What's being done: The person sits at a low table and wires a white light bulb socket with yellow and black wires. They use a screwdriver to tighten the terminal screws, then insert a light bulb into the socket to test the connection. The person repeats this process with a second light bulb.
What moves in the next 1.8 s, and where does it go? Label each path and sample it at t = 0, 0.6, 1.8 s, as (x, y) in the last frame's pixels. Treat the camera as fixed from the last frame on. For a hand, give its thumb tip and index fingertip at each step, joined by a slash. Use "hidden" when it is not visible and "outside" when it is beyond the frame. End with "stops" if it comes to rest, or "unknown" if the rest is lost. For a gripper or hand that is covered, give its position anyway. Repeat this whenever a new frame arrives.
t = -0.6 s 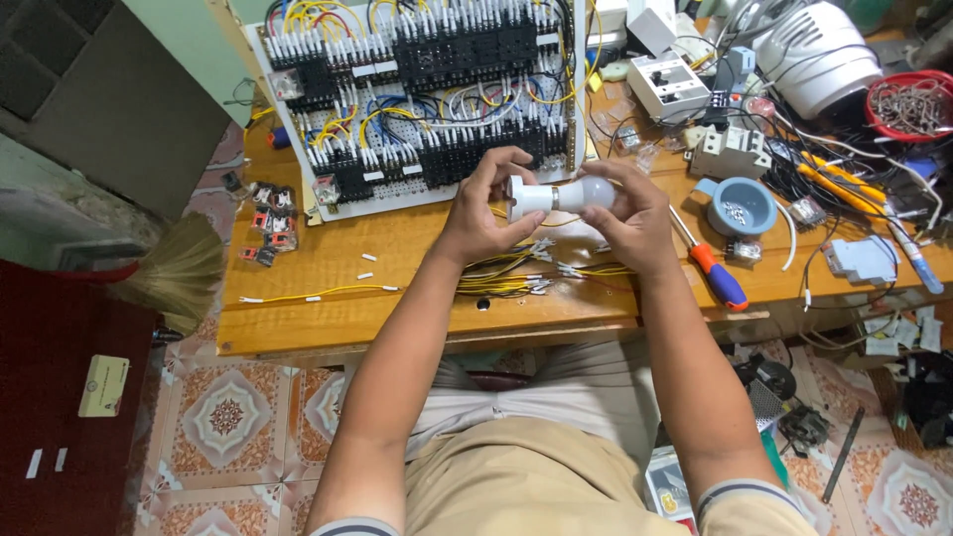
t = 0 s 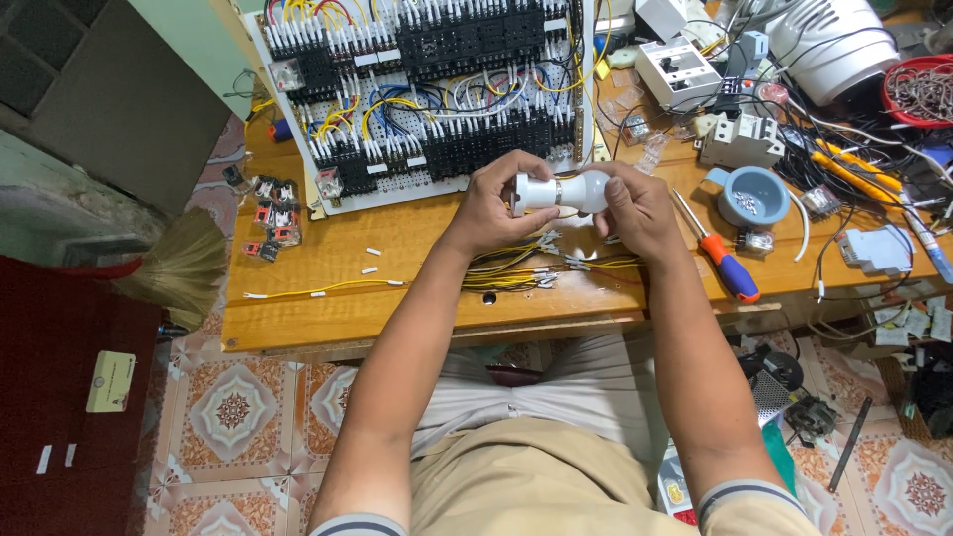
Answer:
right hand: (613, 173)/(578, 169) (586, 204)/(577, 161) (597, 211)/(580, 174)

